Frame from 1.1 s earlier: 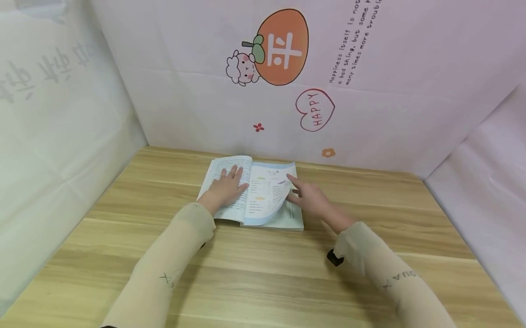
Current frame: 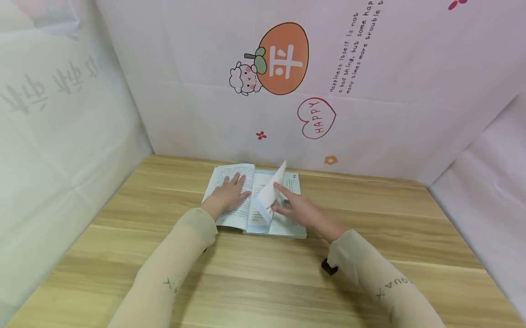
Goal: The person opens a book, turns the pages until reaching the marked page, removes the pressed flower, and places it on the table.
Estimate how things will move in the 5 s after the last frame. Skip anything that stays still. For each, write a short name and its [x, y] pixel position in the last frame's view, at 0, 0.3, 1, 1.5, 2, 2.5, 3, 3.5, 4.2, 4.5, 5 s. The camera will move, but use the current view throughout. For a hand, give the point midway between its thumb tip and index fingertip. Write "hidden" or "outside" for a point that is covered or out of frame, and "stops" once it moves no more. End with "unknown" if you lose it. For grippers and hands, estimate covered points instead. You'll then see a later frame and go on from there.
right hand: [278, 195] [275, 197] [272, 204] [270, 205] [266, 204] [265, 205] [274, 206] [281, 213] [288, 223] [290, 226] unknown

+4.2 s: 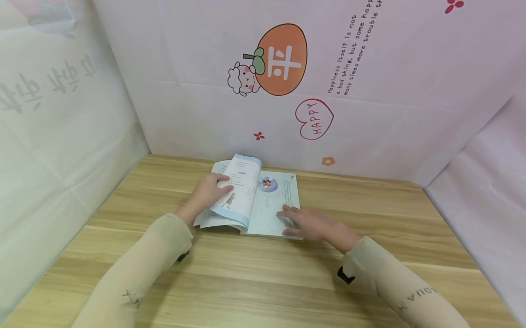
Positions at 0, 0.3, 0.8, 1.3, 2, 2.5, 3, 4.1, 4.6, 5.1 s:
left hand: [236, 182] [237, 183] [234, 185] [229, 188] [225, 193] [226, 195] [226, 196] [232, 193] [238, 196] [240, 196]

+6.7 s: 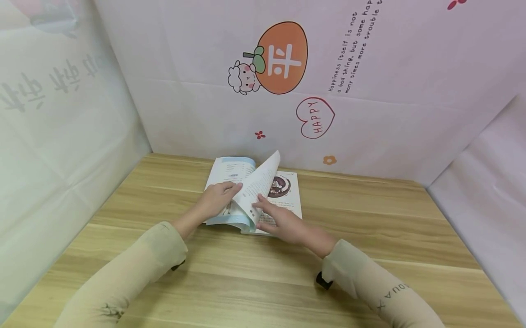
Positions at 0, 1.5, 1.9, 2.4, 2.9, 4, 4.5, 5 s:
left hand: [245, 184] [231, 195] [230, 191] [240, 195] [240, 193] [237, 202] stops
right hand: [259, 215] [276, 219] [288, 223] [292, 227] [294, 229] [303, 228] [302, 219] [300, 208]

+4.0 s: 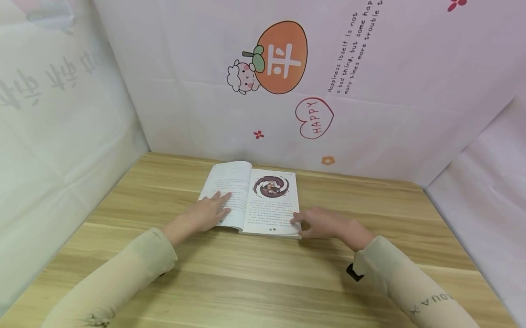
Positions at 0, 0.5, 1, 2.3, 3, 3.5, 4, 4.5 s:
left hand: [235, 202] [235, 202] [235, 202] [235, 201] [236, 193] [233, 186] [231, 194] [229, 195]
right hand: [301, 229] [300, 219] [298, 208] [281, 211] [270, 215] [260, 223] [256, 227] [258, 229]

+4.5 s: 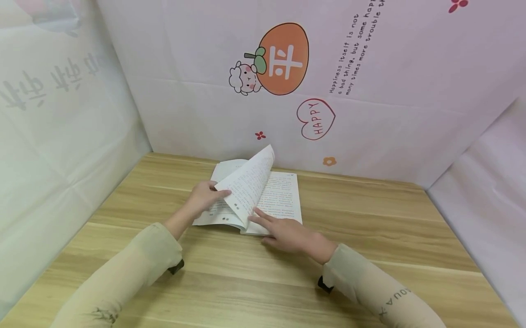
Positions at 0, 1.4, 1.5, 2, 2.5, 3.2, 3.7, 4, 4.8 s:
left hand: [230, 195] [227, 192] [229, 192] [239, 199] [238, 202] [236, 207] stops
right hand: [259, 229] [288, 233] [289, 232] [292, 229] [293, 230] [303, 230] [304, 212] [298, 204] [302, 194]

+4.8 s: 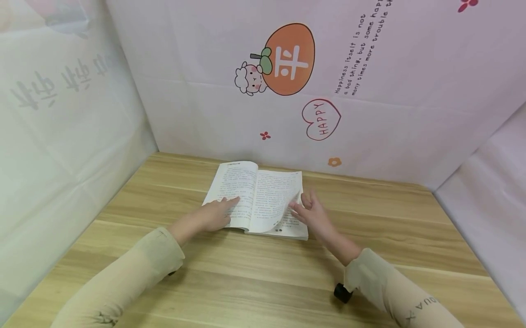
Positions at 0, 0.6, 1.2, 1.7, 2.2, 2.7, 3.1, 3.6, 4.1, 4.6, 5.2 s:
left hand: [240, 207] [240, 205] [240, 193] [236, 183] [233, 194] [226, 198] [226, 195] [225, 197] [226, 201] [227, 201] [236, 199]
right hand: [307, 195] [291, 197] [265, 210] [257, 221] [255, 225] [262, 228] [274, 228] [291, 229] [297, 231] [301, 233] [304, 231]

